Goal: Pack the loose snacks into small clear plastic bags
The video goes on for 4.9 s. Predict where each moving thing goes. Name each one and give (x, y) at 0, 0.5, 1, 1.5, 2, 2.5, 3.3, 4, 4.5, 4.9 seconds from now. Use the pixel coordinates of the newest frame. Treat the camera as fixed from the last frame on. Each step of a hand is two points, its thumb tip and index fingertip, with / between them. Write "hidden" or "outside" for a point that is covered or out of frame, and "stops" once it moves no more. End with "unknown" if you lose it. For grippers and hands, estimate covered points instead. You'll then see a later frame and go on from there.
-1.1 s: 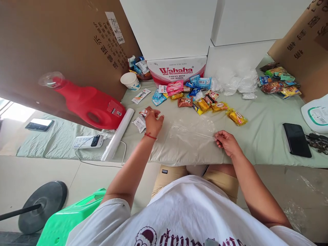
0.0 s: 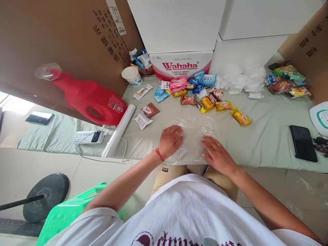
brown and white snack packet: (150, 111) (150, 111) (150, 111) (159, 110) (166, 109) stops
brown snack packet: (188, 100) (188, 100) (188, 100) (188, 100) (185, 105) (186, 108) stops
dark blue cookie packet: (198, 89) (198, 89) (198, 89) (198, 89) (198, 89) (196, 91) (196, 89) (209, 94) (209, 95) (192, 139)
dark blue cookie packet: hidden hidden hidden hidden hidden hidden hidden hidden (220, 89) (202, 130)
folded whitish plastic bag: (203, 93) (203, 93) (203, 93) (203, 93) (203, 93) hidden hidden (217, 100) (223, 105) (209, 143)
left hand: (180, 135)/(183, 131) (180, 133)/(180, 122) (176, 134)/(176, 123) stops
right hand: (205, 153)/(201, 142) (221, 157)/(215, 159) (171, 109)/(170, 110) (163, 111)/(159, 107) (190, 108)/(185, 102) (196, 92)/(198, 88) (194, 91)/(198, 84) (212, 89)/(212, 90) (213, 96)/(215, 93) (197, 137)/(200, 135)

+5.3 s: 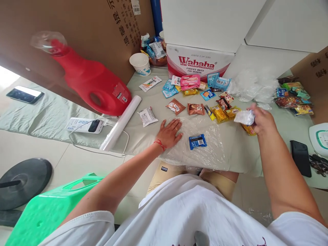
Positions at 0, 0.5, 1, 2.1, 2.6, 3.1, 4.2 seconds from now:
dark blue cookie packet: (197, 141) (197, 141) (197, 141) (196, 143) (199, 136) (190, 140) (193, 140)
dark blue cookie packet: (221, 131) (235, 128) (228, 135) (198, 141) (201, 136) (191, 139) (193, 139)
folded whitish plastic bag: (244, 118) (239, 106) stops
right hand: (249, 104)/(247, 109) (234, 120)/(234, 120) (233, 136)/(235, 134) (199, 146)/(193, 137) (203, 141)/(198, 129) (189, 146)/(186, 131) (195, 143)/(188, 134)

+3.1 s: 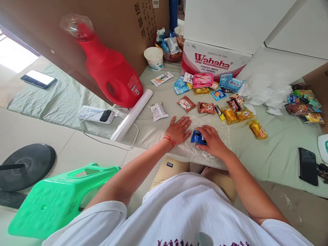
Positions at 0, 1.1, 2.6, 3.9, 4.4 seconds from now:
clear plastic bag: (204, 140) (204, 140) (194, 134) (204, 135) (198, 135)
left hand: (191, 132)/(192, 121) (191, 132)/(192, 121) (181, 124)/(183, 121) (202, 144)/(204, 151) (196, 132)/(194, 120)
right hand: (197, 144)/(196, 129) (203, 142)/(197, 132) (198, 132)/(194, 130) stops

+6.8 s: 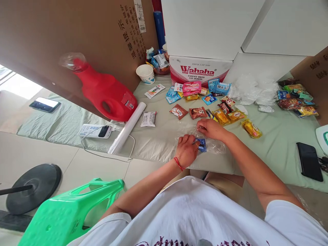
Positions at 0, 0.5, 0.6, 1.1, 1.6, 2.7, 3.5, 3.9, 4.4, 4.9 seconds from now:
clear plastic bag: (201, 140) (192, 142) (191, 143) (190, 144) (199, 146) (215, 143) (295, 124) (296, 104) stops
clear plastic bag: hidden hidden hidden hidden hidden hidden hidden hidden (265, 107) (253, 106)
dark blue cookie packet: (201, 146) (192, 144) (193, 144) (191, 144) (199, 145) (216, 142) (295, 124) (296, 104) stops
dark blue cookie packet: (201, 144) (193, 142) (193, 143) (192, 143) (199, 144) (216, 142) (295, 123) (296, 103) stops
left hand: (198, 146)/(199, 144) (180, 139)/(183, 138) (172, 134)/(173, 134) (183, 142)/(180, 141) (194, 140)/(198, 144) (217, 165)/(223, 156) (190, 140)/(188, 137) (182, 143)/(182, 138) stops
right hand: (198, 130)/(197, 131) (197, 152)/(189, 143) (198, 151)/(188, 144) (198, 151)/(188, 144) (201, 159)/(193, 147) (222, 149)/(217, 148) (294, 124)/(297, 123) (300, 97)/(301, 98) (274, 105)/(269, 104) (249, 105)/(251, 104)

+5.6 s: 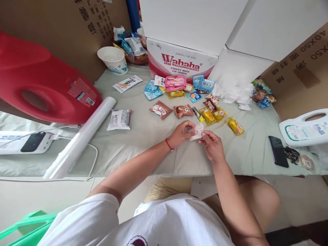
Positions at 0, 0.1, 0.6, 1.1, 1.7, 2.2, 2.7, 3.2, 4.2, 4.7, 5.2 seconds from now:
clear plastic bag: (197, 132) (198, 133) (207, 127) (203, 140) (200, 137) (199, 136) (201, 132) (204, 137) (207, 143) (203, 144) (201, 138)
left hand: (200, 133)/(195, 129) (198, 132)/(192, 130) (198, 136)/(193, 136) (197, 128)/(197, 134) (200, 134)/(193, 135) (200, 135)/(195, 136) (193, 125)/(187, 126) (207, 143)/(205, 141) (183, 136)/(177, 131) (177, 136)/(173, 130) (201, 154)/(204, 155)
right hand: (202, 134)/(201, 133) (203, 134)/(203, 134) (212, 132)/(213, 135) (210, 135)/(210, 137) (208, 137)/(208, 133) (201, 138)/(201, 138) (211, 138)/(212, 137) (208, 142)/(207, 136) (224, 153)/(223, 155) (228, 152)/(227, 153) (222, 148)/(220, 146)

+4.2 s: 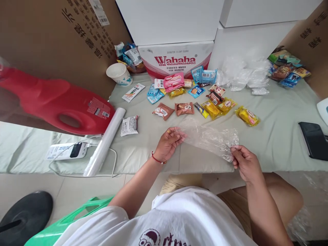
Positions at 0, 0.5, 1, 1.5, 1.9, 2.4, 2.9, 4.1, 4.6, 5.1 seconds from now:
clear plastic bag: (210, 139) (206, 140) (202, 135) (193, 130) (201, 137) (205, 138) (201, 132) (194, 138) (193, 139) (194, 135)
left hand: (181, 135)/(178, 130) (179, 135)/(175, 130) (200, 152)/(203, 153) (209, 140)/(206, 143) (203, 137)/(201, 138) (198, 130)/(197, 124) (172, 116)/(177, 113) (183, 119)/(181, 118) (182, 119)/(181, 123) (180, 118)/(179, 123)
right hand: (231, 148)/(231, 150) (235, 147)/(236, 147) (226, 144)/(225, 141) (215, 153)/(209, 145) (223, 148)/(221, 150) (216, 143)/(215, 145) (220, 145)/(221, 147) (187, 122)/(186, 122) (187, 122)/(186, 122) (187, 120)/(187, 118)

